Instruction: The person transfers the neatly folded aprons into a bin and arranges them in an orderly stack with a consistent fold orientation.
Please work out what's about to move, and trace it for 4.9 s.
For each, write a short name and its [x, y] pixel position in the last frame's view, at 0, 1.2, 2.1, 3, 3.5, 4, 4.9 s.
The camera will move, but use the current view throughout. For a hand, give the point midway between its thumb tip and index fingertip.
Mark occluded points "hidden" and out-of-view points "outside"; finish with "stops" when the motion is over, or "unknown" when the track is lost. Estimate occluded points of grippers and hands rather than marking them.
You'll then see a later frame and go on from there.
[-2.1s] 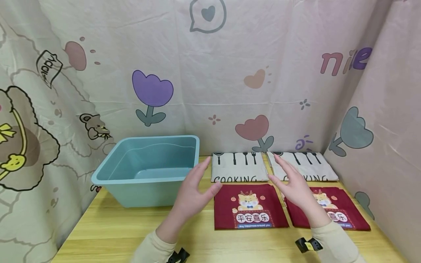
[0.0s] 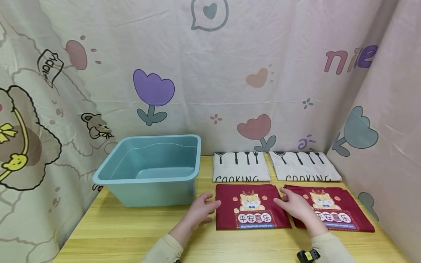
red folded apron with cartoon dog print: [251, 206] [252, 206] [251, 204] [259, 188] [257, 177] [236, 165] [203, 164]
left hand: [212, 200] [212, 202] [215, 203] [217, 186] [213, 173] [190, 162] [156, 163]
right hand: [275, 196] [279, 196] [276, 196] [288, 180] [286, 169] [268, 156] [236, 155]

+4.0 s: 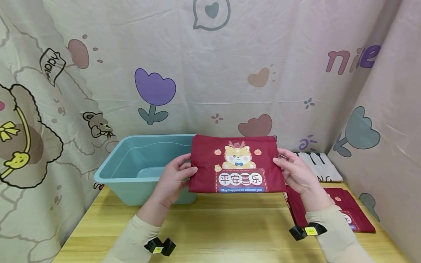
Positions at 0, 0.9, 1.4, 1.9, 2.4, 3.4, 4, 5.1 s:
red folded apron with cartoon dog print: [237, 164] [204, 164] [190, 158] [173, 153] [162, 147] [155, 152] [166, 176] [166, 176]
left hand: [191, 161] [157, 162] [144, 154] [130, 148] [119, 144] [113, 150] [116, 148] [150, 159]
right hand: [269, 156] [237, 155] [222, 148] [204, 143] [192, 139] [183, 141] [195, 144] [232, 160]

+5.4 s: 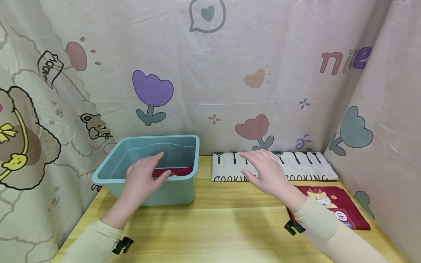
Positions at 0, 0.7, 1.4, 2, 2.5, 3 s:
left hand: [160, 165] [188, 176] [226, 195] [237, 200] [241, 198] [256, 201]
right hand: [238, 164] [261, 172] [282, 181] [303, 186] [321, 186] [338, 188]

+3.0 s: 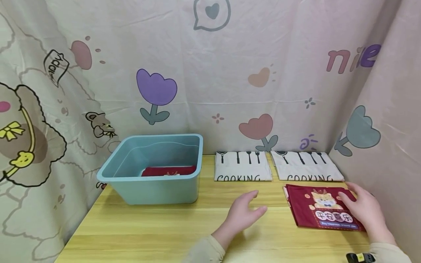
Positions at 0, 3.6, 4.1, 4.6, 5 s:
red folded apron with cartoon dog print: [328, 207] [317, 207] [313, 204] [306, 198] [301, 197]
left hand: [260, 201] [282, 207] [278, 203] [270, 196] [264, 194]

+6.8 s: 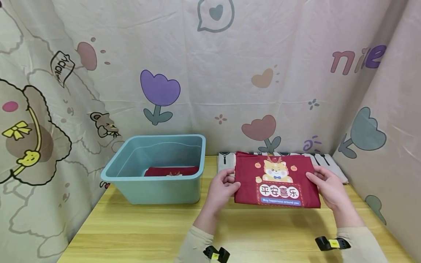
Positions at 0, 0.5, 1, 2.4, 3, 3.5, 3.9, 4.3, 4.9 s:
red folded apron with cartoon dog print: [276, 180] [264, 170] [249, 164] [213, 160] [195, 156] [185, 156] [174, 156] [168, 152] [160, 151]
left hand: [235, 177] [220, 168] [204, 161] [166, 159] [149, 156] [138, 155] [129, 155] [124, 151] [117, 149]
right hand: [305, 171] [294, 161] [281, 154] [245, 147] [226, 143] [215, 143] [206, 142] [200, 140] [189, 138]

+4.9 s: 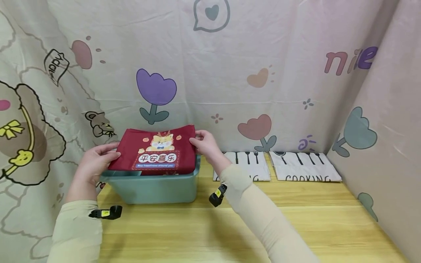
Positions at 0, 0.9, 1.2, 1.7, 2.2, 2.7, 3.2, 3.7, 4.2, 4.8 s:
red folded apron with cartoon dog print: [156, 150] [156, 157] [167, 171] stops
left hand: [112, 149] [113, 153] [110, 154] [115, 155] [126, 156] [138, 160] [154, 167] [174, 173] [195, 178] [211, 178]
right hand: [185, 137] [186, 139] [190, 137] [198, 142] [206, 147] [216, 153] [227, 159] [238, 163] [247, 166] [250, 165]

